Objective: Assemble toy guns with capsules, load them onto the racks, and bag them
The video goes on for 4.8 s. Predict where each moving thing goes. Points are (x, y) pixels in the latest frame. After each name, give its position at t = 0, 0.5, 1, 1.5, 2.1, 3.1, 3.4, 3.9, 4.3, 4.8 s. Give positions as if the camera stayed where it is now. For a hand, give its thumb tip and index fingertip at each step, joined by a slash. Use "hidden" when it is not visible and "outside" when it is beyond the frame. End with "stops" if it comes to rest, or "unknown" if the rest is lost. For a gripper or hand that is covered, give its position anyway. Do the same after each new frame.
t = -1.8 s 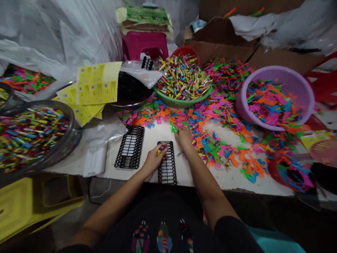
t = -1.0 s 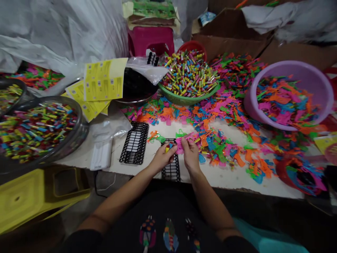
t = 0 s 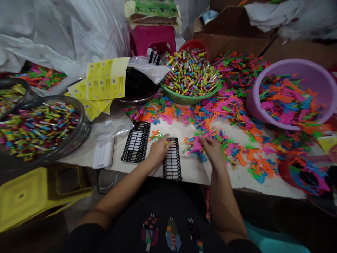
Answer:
green toy gun: (175, 142) (170, 143) (182, 135) (180, 139) (158, 133) (165, 130) (168, 136) stops
green toy gun: hidden hidden hidden hidden hidden (186, 131) (180, 138) (178, 136) stops
left hand: (170, 143)/(170, 135) (164, 138)/(166, 135) (172, 142)/(171, 140) (175, 146)/(174, 145) (161, 140)/(159, 138) (165, 136)/(164, 136) (167, 141)/(166, 140) (169, 150)/(170, 149) (188, 154)/(188, 153) (191, 154)/(190, 155)
right hand: (199, 137)/(200, 145) (168, 144)/(169, 138) (183, 139)/(182, 145) (178, 145)/(177, 149) (186, 133)/(189, 134) (178, 136)/(176, 136) (177, 140)/(176, 141) (197, 144)/(193, 142) (194, 156)/(188, 149) (215, 145)/(216, 143)

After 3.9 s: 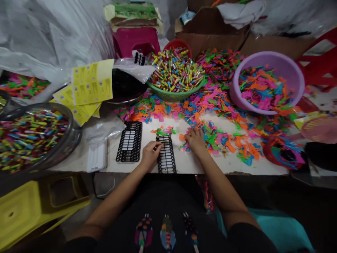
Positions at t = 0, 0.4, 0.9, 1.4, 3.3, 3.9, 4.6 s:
orange toy gun: (182, 138) (180, 140) (183, 140) (191, 142) (156, 135) (159, 133) (161, 131)
blue toy gun: hidden hidden hidden (198, 146) (175, 133) stops
left hand: (162, 146)/(163, 145) (180, 148)/(181, 147) (184, 148)/(183, 149) (189, 154)/(192, 150) (159, 140)/(159, 138) (159, 137)/(158, 137) (176, 154)/(179, 153)
right hand: (188, 138)/(185, 137) (186, 149)/(181, 144) (205, 136)/(206, 135) (208, 141)/(209, 143) (172, 140)/(173, 138) (169, 136)/(169, 138) (200, 146)/(196, 144)

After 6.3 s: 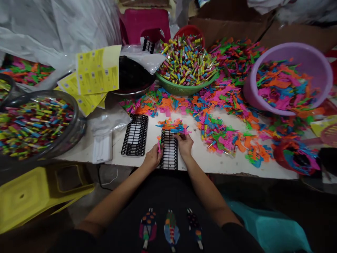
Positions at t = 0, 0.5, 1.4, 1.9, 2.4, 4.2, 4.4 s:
pink toy gun: (159, 146) (159, 146) (155, 140) (162, 139) (164, 136) hidden hidden
pink toy gun: hidden hidden hidden hidden hidden (181, 149) (176, 158)
blue toy gun: hidden hidden hidden hidden hidden (195, 148) (219, 148)
left hand: (161, 151)/(162, 145) (162, 151)/(162, 145) (161, 146)/(161, 143) (164, 145)/(164, 141) (163, 139)/(162, 136) (196, 157)/(194, 151) (181, 156)/(181, 150)
right hand: (175, 134)/(178, 134) (175, 134)/(178, 135) (176, 140)/(178, 142) (177, 140)/(178, 142) (176, 140)/(177, 142) (198, 152)/(195, 148) (194, 149)/(194, 146)

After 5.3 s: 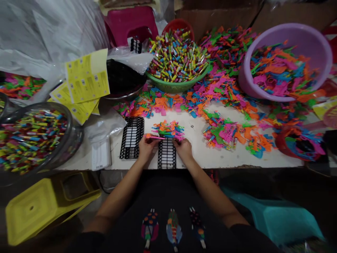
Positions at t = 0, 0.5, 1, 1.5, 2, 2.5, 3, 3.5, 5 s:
pink toy gun: (156, 137) (161, 134) (162, 134) (162, 134) hidden hidden hidden hidden hidden
green toy gun: hidden hidden (211, 124) (236, 141) (237, 135) (242, 134) (184, 140) (179, 137) (177, 140)
pink toy gun: hidden hidden hidden hidden (214, 127) (218, 136) (159, 147) (162, 139) (163, 139)
left hand: (160, 139)/(155, 136) (163, 139)/(160, 139) (182, 154)/(183, 152) (201, 139)/(207, 133) (205, 123)/(207, 121) (215, 131)/(215, 135) (158, 153)/(157, 149) (162, 142)/(160, 141) (173, 159)/(175, 157)
right hand: (173, 139)/(173, 141) (173, 139)/(172, 138) (204, 134)/(207, 136) (218, 139)/(217, 137) (224, 133)/(223, 131) (228, 131)/(227, 131) (181, 143)/(180, 141) (176, 140)/(175, 140) (211, 142)/(212, 140)

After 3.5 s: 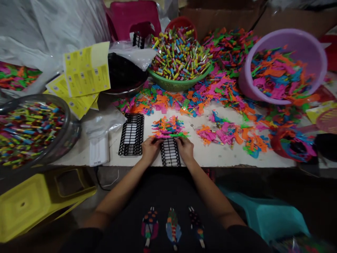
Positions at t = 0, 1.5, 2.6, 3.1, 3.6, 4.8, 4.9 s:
pink toy gun: hidden (208, 137) (199, 149) (181, 144) (178, 141) stops
pink and orange toy guns: hidden hidden (151, 145) (142, 146) (155, 150) (163, 139) (163, 139)
left hand: (162, 140)/(160, 139) (173, 157)/(175, 155) (158, 150)/(155, 150) (155, 151)/(153, 148) (159, 148)/(160, 143) (162, 144)/(159, 144) (163, 144)/(160, 144)
right hand: (176, 138)/(175, 138) (210, 141)/(211, 140) (189, 145)/(190, 144) (176, 145)/(177, 142) (176, 143)/(178, 143) (175, 142)/(177, 145) (174, 142)/(175, 145)

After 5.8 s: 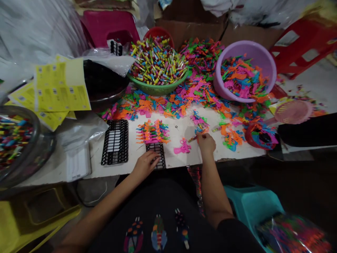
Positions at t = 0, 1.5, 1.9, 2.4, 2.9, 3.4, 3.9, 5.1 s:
pink toy gun: (183, 148) (176, 150) (153, 167) (130, 154) (145, 150) (147, 147) (147, 145) (149, 145)
orange and blue toy guns: (201, 131) (198, 136) (212, 141) (168, 149) (165, 146) (165, 144) (166, 143) hidden
left hand: (160, 158)/(161, 157) (170, 163)/(175, 166) (139, 168)/(141, 163) (142, 155)/(140, 152) (148, 151)/(146, 147) (149, 149)/(147, 151) (150, 149)/(148, 149) (148, 163)/(148, 159)
right hand: (198, 132)/(200, 136) (198, 138)/(200, 145) (195, 139)/(195, 136) (163, 150)/(161, 145) (163, 148)/(163, 147) (161, 146)/(162, 146) (160, 146)/(161, 146) (214, 124)/(219, 128)

